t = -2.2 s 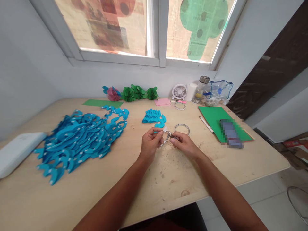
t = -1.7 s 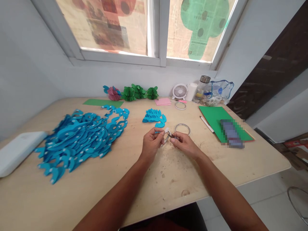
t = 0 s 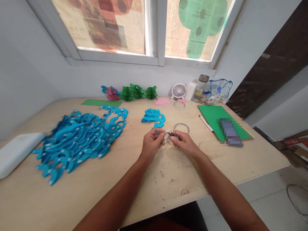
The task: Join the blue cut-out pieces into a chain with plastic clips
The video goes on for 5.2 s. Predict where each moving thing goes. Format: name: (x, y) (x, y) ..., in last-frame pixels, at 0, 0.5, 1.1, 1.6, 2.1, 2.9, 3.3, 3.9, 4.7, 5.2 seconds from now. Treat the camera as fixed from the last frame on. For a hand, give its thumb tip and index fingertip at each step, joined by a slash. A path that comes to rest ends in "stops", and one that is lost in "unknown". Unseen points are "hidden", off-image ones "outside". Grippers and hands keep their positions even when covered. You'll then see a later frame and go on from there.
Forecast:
small dark thread snips: (172, 135) (173, 134) (174, 134) (174, 136) (174, 136) (176, 132) (179, 131) (186, 127) (176, 133) (173, 137)
thin roll of white tape: (165, 137) (165, 137) (165, 137) (165, 139) (165, 139) (166, 139) (166, 136) (175, 135) (172, 138) (171, 137)
left hand: (167, 133)/(165, 133) (168, 134)/(165, 134) (167, 133)/(165, 134) (169, 136)/(168, 135) (169, 136)/(168, 135) (171, 135)/(169, 135) (169, 135)/(168, 132) (178, 140)/(177, 127) (168, 136)/(169, 134) (167, 136)/(168, 134)
right hand: (170, 138)/(173, 143) (170, 137)/(175, 143) (170, 138)/(172, 140) (169, 139)/(170, 142) (169, 139)/(172, 142) (171, 135)/(174, 139) (173, 133)/(175, 135) (181, 127)/(182, 132) (172, 135)/(175, 136) (170, 139)/(173, 137)

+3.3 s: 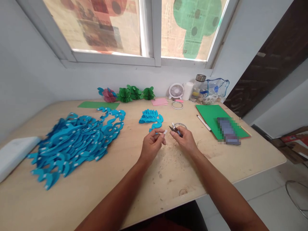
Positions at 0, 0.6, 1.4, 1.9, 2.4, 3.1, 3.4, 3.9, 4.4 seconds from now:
small dark thread snips: (176, 131) (183, 126) (173, 133) (170, 137) stops
thin roll of white tape: (163, 137) (172, 135) (170, 139) stops
left hand: (166, 135)/(165, 132) (176, 140)/(174, 127) (165, 136)/(166, 134) (165, 137)/(166, 135) stops
right hand: (171, 133)/(173, 135) (178, 127)/(179, 132) (169, 136)/(172, 136) (168, 140)/(170, 137) stops

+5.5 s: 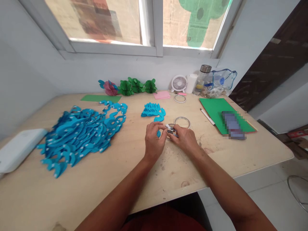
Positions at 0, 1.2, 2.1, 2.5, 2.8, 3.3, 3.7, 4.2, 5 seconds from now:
right hand: (168, 133)/(171, 130) (167, 136)/(168, 129) (167, 137)/(169, 133) (167, 137)/(169, 133) (167, 138)/(169, 134) (166, 139)/(170, 136) stops

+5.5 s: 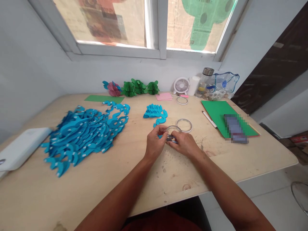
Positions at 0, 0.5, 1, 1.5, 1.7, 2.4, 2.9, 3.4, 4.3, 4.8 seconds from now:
small dark thread snips: (171, 139) (171, 139) (171, 139) (171, 139) (171, 139) (171, 138) (171, 139) (174, 136) (179, 128) (178, 129)
right hand: (168, 142)/(171, 139) (167, 143)/(171, 140) (168, 143)/(172, 139) (168, 143)/(172, 139) (168, 143)/(171, 139) (170, 140)/(173, 138) (169, 142)/(172, 139) (171, 139)/(174, 136) (172, 132)/(173, 131) (172, 132)/(171, 132)

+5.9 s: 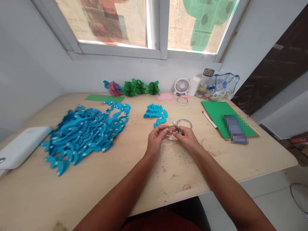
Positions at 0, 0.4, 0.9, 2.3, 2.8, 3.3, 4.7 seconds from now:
left hand: (168, 129)/(168, 127) (168, 129)/(168, 127) (168, 129)/(168, 127) (170, 130)/(169, 128) (171, 130)/(170, 128) (171, 130)/(171, 129) (154, 126)/(155, 122)
right hand: (172, 133)/(169, 131) (171, 133)/(169, 131) (171, 133)/(169, 131) (171, 132)/(172, 133) (172, 132)/(175, 135) (172, 133)/(174, 135) (173, 131)/(177, 135)

